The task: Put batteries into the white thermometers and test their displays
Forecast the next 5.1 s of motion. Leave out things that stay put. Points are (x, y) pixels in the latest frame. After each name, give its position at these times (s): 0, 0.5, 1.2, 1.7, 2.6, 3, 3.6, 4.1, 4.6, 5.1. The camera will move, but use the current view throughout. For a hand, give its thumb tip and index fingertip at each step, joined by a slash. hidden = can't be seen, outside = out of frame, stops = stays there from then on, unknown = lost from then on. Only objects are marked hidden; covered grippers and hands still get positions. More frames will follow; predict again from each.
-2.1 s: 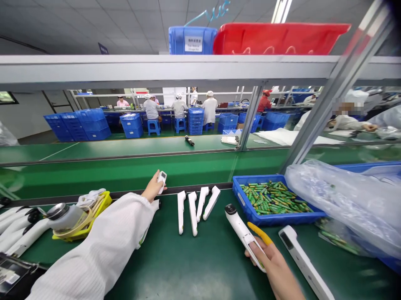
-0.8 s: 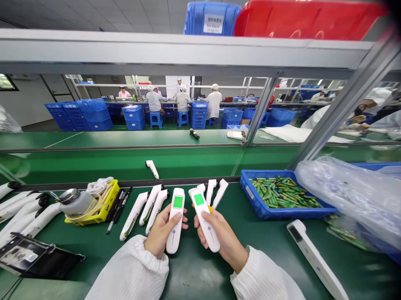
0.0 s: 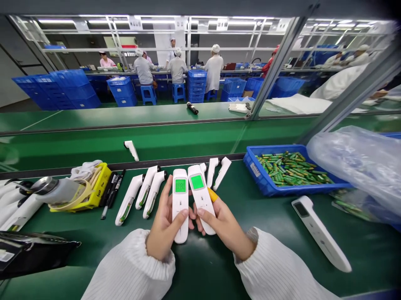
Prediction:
white thermometer: (202, 198) (202, 201) (212, 205) (196, 214) (189, 217) hidden (204, 211) (219, 212) hidden hidden
white thermometer: (180, 205) (180, 205) (184, 206) (174, 201) (171, 204) (176, 206) (181, 205) (187, 206) (180, 207) (172, 205)
left hand: (189, 206)/(168, 177) (187, 209)/(168, 179) (186, 210)/(170, 181) (190, 210)/(159, 178) (187, 208)/(160, 178) (189, 208)/(165, 179) (193, 209)/(167, 180) (179, 204)/(169, 181) (176, 204)/(166, 180) (170, 199)/(159, 179)
right hand: (196, 208)/(194, 194) (204, 206)/(193, 199) (202, 205)/(197, 196) (195, 212)/(187, 210) (186, 221)/(184, 229) (178, 232)/(192, 240) (175, 240)/(174, 225) (182, 233)/(176, 220) (182, 229)/(186, 234) (190, 216)/(188, 213)

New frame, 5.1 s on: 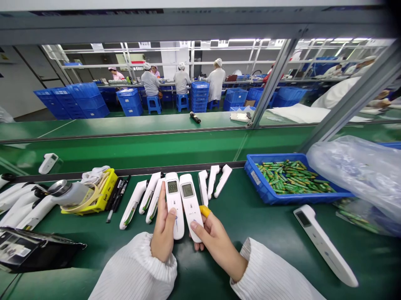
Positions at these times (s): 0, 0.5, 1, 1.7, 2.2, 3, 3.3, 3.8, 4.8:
white thermometer: (191, 208) (166, 227) (184, 151) (178, 152) stops
white thermometer: (175, 205) (166, 208) (177, 157) (171, 158) stops
white thermometer: (154, 200) (154, 200) (154, 200) (169, 202) (176, 213) (174, 213) (183, 210) (185, 211) (187, 212)
white thermometer: (204, 187) (204, 187) (204, 187) (194, 188) (212, 202) (213, 207) (205, 206) stops
left hand: (172, 203)/(162, 184) (174, 204)/(162, 185) (157, 201)/(162, 189) (177, 196)/(174, 186) (186, 203)/(189, 202) (178, 200)/(174, 188) (190, 207)/(172, 183) (191, 213)/(173, 184) (187, 213)/(174, 186)
right hand: (191, 220)/(189, 218) (192, 225)/(183, 213) (190, 160)/(192, 158) (200, 202)/(194, 199) (212, 197)/(208, 196) (213, 197)/(210, 200) (202, 211)/(200, 197) stops

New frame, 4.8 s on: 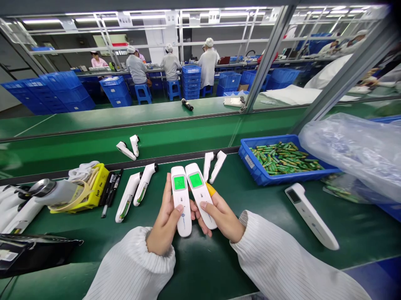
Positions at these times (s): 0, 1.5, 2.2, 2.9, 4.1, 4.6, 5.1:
white thermometer: (181, 201) (171, 201) (174, 200) (176, 201) (164, 195) (172, 142) (182, 142)
white thermometer: (201, 195) (187, 199) (191, 201) (195, 200) (178, 206) (180, 140) (189, 137)
left hand: (181, 202)/(167, 176) (187, 203)/(163, 177) (191, 206)/(167, 177) (177, 200)/(164, 177) (169, 194)/(152, 175) (141, 183)/(140, 177) (155, 190)/(157, 181)
right hand: (198, 200)/(194, 185) (182, 225)/(183, 230) (176, 234)/(174, 220) (183, 226)/(178, 210) (190, 216)/(178, 203) (182, 150)/(184, 146) (196, 154)/(200, 150)

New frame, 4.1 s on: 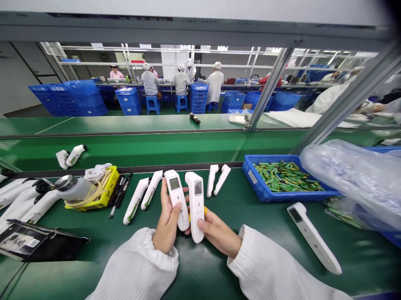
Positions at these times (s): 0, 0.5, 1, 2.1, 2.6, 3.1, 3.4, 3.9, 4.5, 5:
white thermometer: (177, 199) (182, 153) (190, 153) (177, 154) stops
white thermometer: (196, 206) (189, 151) (197, 149) (185, 150) stops
white thermometer: (151, 189) (151, 189) (156, 183) (177, 206) (182, 204) (187, 206) (187, 206) (189, 206) (182, 202) (179, 203)
white thermometer: (212, 179) (212, 179) (212, 179) (214, 203) (212, 202) (212, 201) (211, 202) (213, 201) (203, 201) (193, 205)
left hand: (179, 199)/(163, 181) (151, 187)/(150, 181) (162, 195)/(164, 187) (185, 195)/(173, 179) (191, 202)/(174, 179) (194, 208)/(177, 179) (192, 208)/(178, 179) (191, 208)/(178, 180) (188, 203)/(171, 178) (194, 209)/(167, 179)
right hand: (198, 221)/(186, 208) (189, 160)/(191, 157) (202, 165)/(206, 162) (207, 197)/(207, 198) (201, 206)/(202, 201) (207, 207)/(197, 194) (208, 207)/(198, 194) (207, 207)/(200, 196) (201, 210)/(195, 205) (193, 218)/(198, 233)

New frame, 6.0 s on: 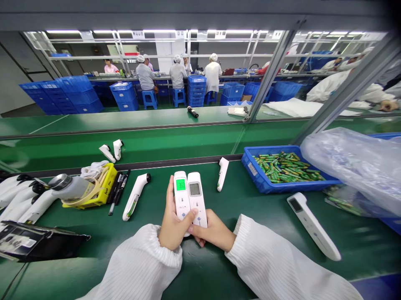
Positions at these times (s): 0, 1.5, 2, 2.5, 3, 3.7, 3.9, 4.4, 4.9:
white thermometer: (182, 200) (176, 199) (176, 198) (158, 178) (189, 143) (177, 146) stops
white thermometer: (197, 202) (191, 202) (190, 201) (169, 184) (196, 138) (185, 140) stops
white thermometer: (135, 197) (135, 197) (135, 197) (135, 197) (143, 182) (171, 190) (172, 198) (186, 203) (179, 204)
white thermometer: (222, 173) (222, 173) (222, 173) (222, 173) (223, 177) (223, 183) (225, 183) (213, 202) (214, 196)
left hand: (197, 204)/(171, 177) (178, 196)/(168, 175) (177, 195)/(166, 175) (172, 189)/(157, 168) (142, 197)/(144, 178) (171, 188)/(178, 178) (174, 188)/(184, 182) (191, 198)/(195, 197) (183, 189)/(176, 178)
right hand: (185, 226)/(191, 231) (189, 215)/(190, 218) (193, 211)/(189, 205) (185, 190)/(182, 185) (199, 148)/(202, 143) (215, 172)/(218, 170) (228, 167)/(217, 172) (210, 193)/(205, 199) (213, 185)/(208, 191)

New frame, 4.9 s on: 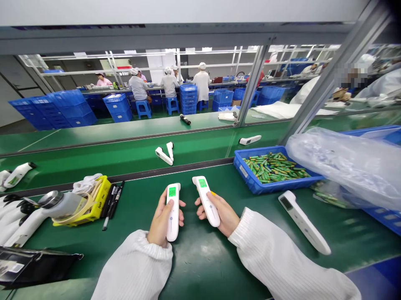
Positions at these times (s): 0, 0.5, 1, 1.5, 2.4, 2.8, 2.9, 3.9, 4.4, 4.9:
white thermometer: (173, 212) (180, 208) (180, 208) (180, 208) (172, 204) (172, 206) (173, 207) (178, 208) (182, 210) (183, 212)
white thermometer: (207, 201) (200, 201) (199, 203) (199, 203) (191, 197) (186, 205) (186, 205) (193, 206) (196, 206) (198, 207)
left hand: (176, 197)/(170, 186) (186, 207)/(171, 183) (186, 210)/(171, 183) (186, 209)/(172, 182) (178, 204)/(162, 182) (186, 208)/(162, 185) (186, 208)/(163, 185) (192, 212)/(168, 186) (184, 206)/(171, 186) (181, 207)/(173, 188)
right hand: (205, 190)/(201, 197) (196, 206)/(190, 197) (199, 208)/(190, 199) (199, 207)/(190, 199) (195, 210)/(189, 212) (186, 223)/(188, 228) (186, 224)/(186, 227) (180, 234)/(179, 230) (182, 229)/(184, 232) (185, 233)/(177, 218)

